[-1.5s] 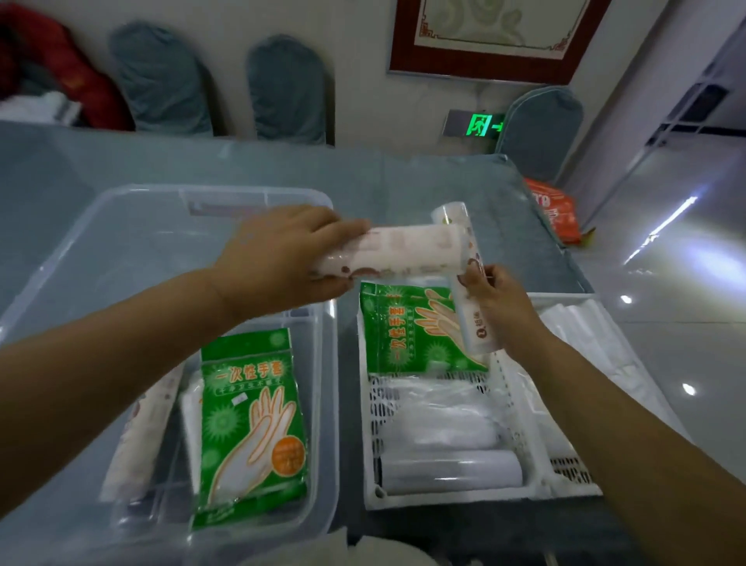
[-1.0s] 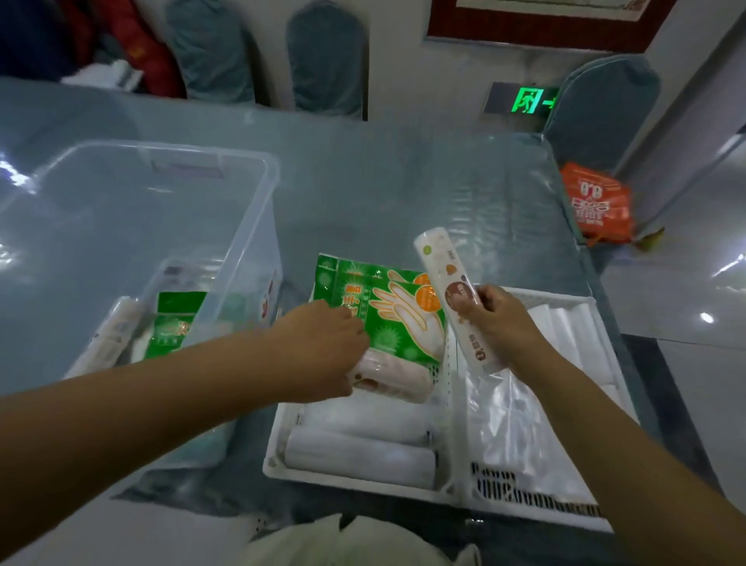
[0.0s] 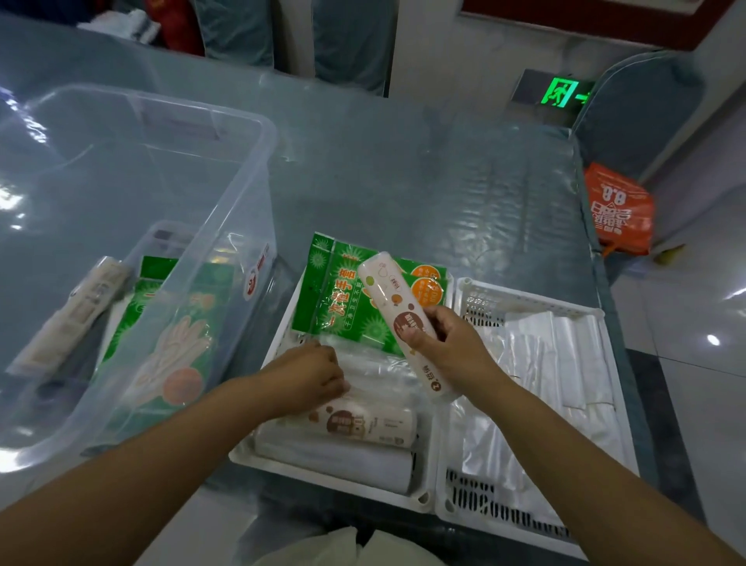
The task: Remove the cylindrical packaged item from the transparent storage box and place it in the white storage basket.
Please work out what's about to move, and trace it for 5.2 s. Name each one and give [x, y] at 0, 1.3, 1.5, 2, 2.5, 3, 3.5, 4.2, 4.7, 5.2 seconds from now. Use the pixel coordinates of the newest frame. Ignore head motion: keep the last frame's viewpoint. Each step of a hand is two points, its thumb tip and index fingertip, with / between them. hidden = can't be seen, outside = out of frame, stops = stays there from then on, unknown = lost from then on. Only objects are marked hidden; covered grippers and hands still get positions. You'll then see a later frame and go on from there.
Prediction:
printed cylindrical bag roll: [407, 324] [448, 327] [447, 320] [446, 326] [444, 321] [450, 327] [448, 327] [452, 327] [450, 327] [379, 370]
bundle of clear plastic gloves: [364, 371] [370, 343] [370, 323] [367, 307] [362, 309] [371, 300] [370, 278] [366, 293] [363, 292] [375, 300]
left hand: [349, 382]/[340, 385] [360, 302]/[354, 313] [366, 273]/[360, 281] [368, 340]/[374, 333] [356, 393]/[378, 360] [374, 325]/[369, 326] [382, 313]/[385, 298] [363, 381]/[385, 354] [373, 358]/[372, 353] [382, 243]/[386, 238]
right hand: [401, 329]/[408, 314] [441, 333]/[455, 313] [439, 328]/[457, 307] [437, 338]/[455, 313] [434, 334]/[451, 310] [443, 337]/[461, 312] [441, 344]/[459, 315] [441, 339]/[460, 315] [440, 341]/[462, 312] [387, 395]/[400, 351]

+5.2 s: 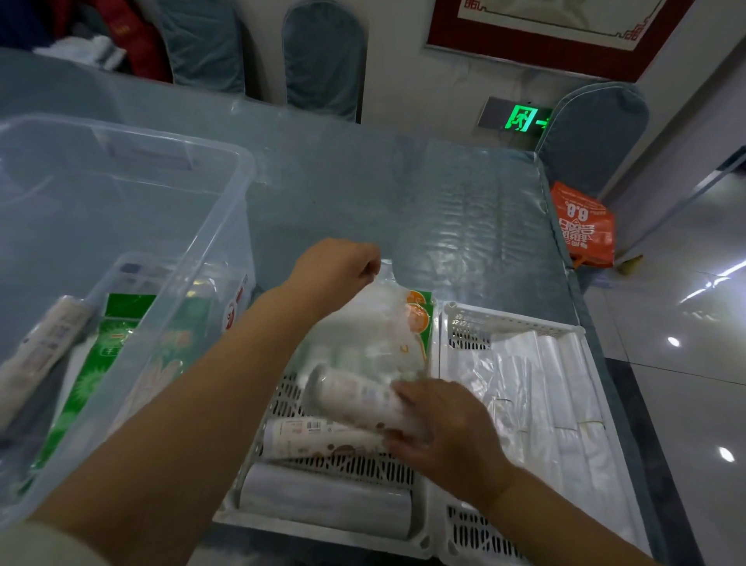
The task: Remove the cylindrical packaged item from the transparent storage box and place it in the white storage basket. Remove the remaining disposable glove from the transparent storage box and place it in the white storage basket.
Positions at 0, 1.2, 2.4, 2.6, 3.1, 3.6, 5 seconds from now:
printed cylindrical bag roll: [371, 404] [346, 417] stops
bundle of clear plastic gloves: [364, 330] [354, 317] [354, 349] [350, 351] [334, 354] stops
green disposable glove pack: [122, 379] [122, 379] [122, 379] [122, 379] [105, 388] [91, 394] [112, 127]
left hand: [368, 272]/[371, 267] [334, 349]/[303, 288] [326, 355]/[342, 304] [327, 354]/[339, 302] [124, 327]/[137, 287] outside outside
right hand: [382, 434]/[392, 385] [383, 344]/[395, 304] [372, 325]/[375, 287] [364, 350]/[363, 311] [263, 277]/[251, 266] [16, 337]/outside [188, 133]/[251, 115]

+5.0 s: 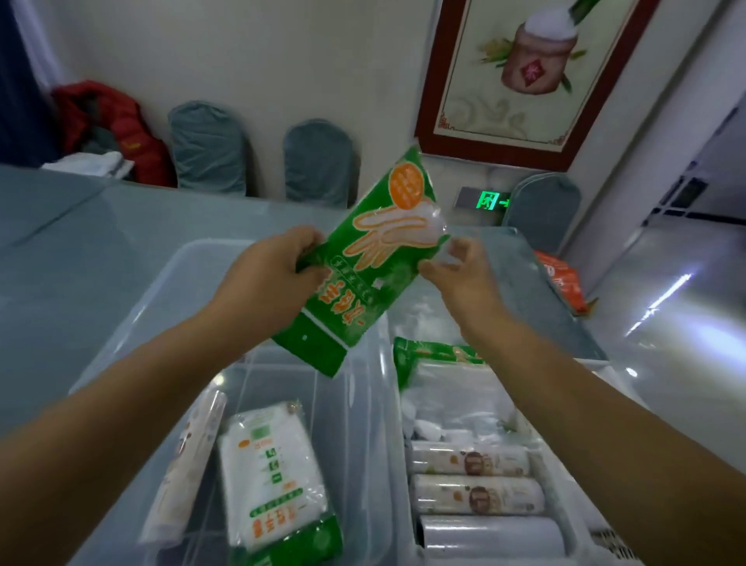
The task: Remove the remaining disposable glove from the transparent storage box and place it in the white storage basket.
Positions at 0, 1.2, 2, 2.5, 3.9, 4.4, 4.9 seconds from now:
bundle of clear plastic gloves: [457, 400] [480, 402] [484, 422] [479, 413] [483, 359] [474, 412] [474, 422]
green disposable glove pack: [364, 259] [478, 284] [447, 354] [440, 353] [454, 345] stops
left hand: [325, 266]/[331, 257] [460, 379]/[451, 348] [463, 386]/[467, 368] [459, 387]/[463, 362] [462, 378]/[465, 367] [462, 401]/[457, 397] [454, 403]/[454, 389]
right hand: [417, 259]/[442, 243] [510, 284]/[512, 289] [459, 363]/[464, 365] [467, 344]/[463, 340] [512, 366]/[512, 361] [491, 408]/[495, 403] [492, 398]/[484, 391]

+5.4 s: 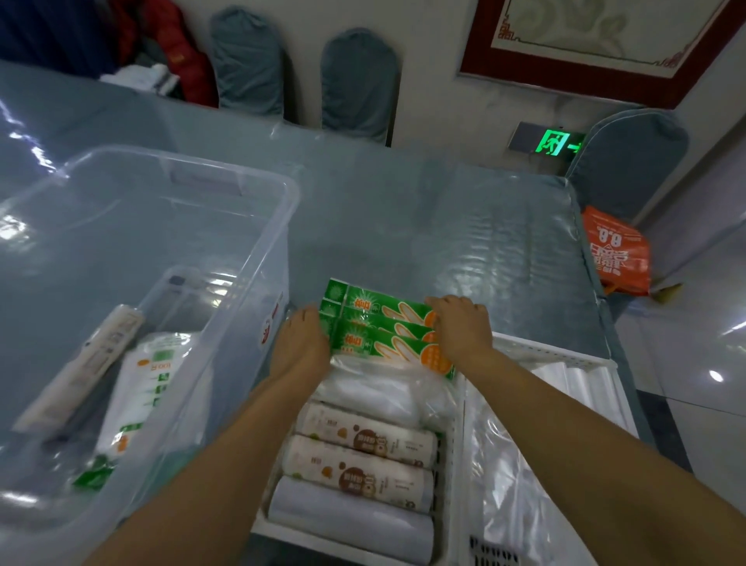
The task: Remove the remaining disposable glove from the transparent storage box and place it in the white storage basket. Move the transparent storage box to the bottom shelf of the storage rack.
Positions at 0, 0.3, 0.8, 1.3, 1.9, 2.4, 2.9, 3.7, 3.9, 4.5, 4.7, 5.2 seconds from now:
green disposable glove pack: [382, 306] [385, 308] [384, 309] [363, 328] [363, 328] [363, 328] hidden hidden hidden hidden hidden hidden
transparent storage box: [140, 333] [140, 333] [140, 333] [140, 333] [236, 313] [239, 316] [332, 273] outside outside outside outside outside
left hand: [316, 330]/[320, 321] [321, 317]/[330, 311] [324, 319]/[325, 319] [263, 231]/[276, 224] outside outside outside unknown
right hand: [441, 319]/[426, 298] [434, 313]/[425, 305] [431, 313]/[424, 306] [363, 259]/[351, 251] [188, 312]/[216, 288] [143, 375]/[158, 377] outside unknown

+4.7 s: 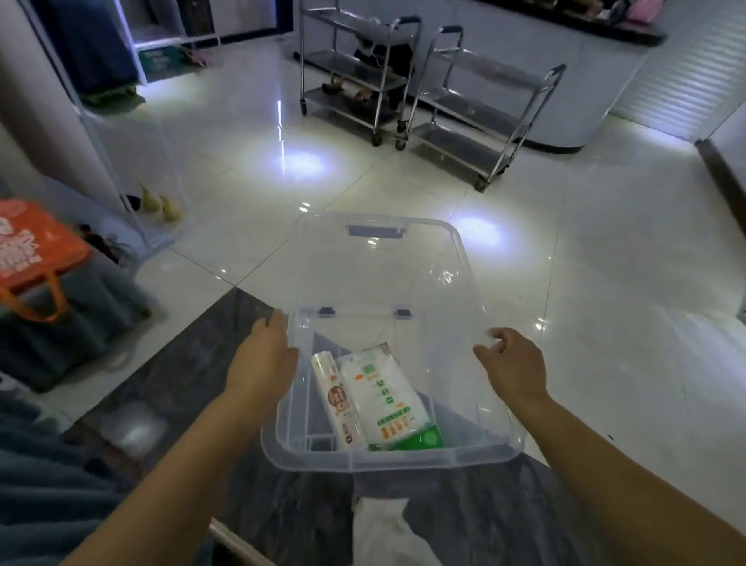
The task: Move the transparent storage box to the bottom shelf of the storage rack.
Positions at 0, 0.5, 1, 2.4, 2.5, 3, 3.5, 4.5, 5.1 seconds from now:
transparent storage box: [385, 348] [332, 234] [283, 153] [233, 40] [232, 38] [211, 15] outside outside [152, 15]
left hand: [290, 342]/[283, 315] [277, 206]/[271, 195] [229, 115]/[218, 114] [196, 5]/[190, 6] [196, 4]/[191, 3] outside outside outside outside
right hand: [475, 341]/[488, 330] [390, 189]/[397, 186] [319, 107]/[326, 105] [252, 11]/[257, 12] [250, 10]/[255, 11] outside outside outside outside/[164, 0]

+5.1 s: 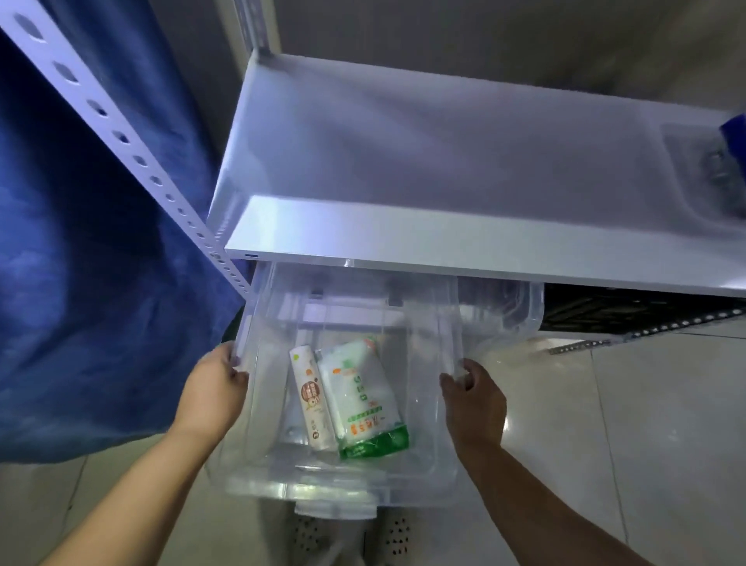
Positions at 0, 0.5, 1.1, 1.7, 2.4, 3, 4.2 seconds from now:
transparent storage box: [344, 379] [357, 337] [356, 317] [355, 303] [337, 306] [337, 312] [353, 295]
transparent box lid: [504, 309] [504, 309] [504, 309] [508, 310] [450, 323] [360, 303] [350, 290]
left hand: [234, 373]/[246, 363] [264, 339]/[254, 318] [270, 354]/[271, 351] [279, 328]/[276, 317] [260, 337]/[259, 307] [218, 334]/[221, 322] [279, 302]/[284, 303]
right hand: [444, 375]/[458, 358] [440, 313]/[448, 306] [447, 335]/[448, 348] [527, 318]/[513, 324] [392, 345]/[409, 341] [249, 333]/[270, 324] [433, 305]/[440, 306]

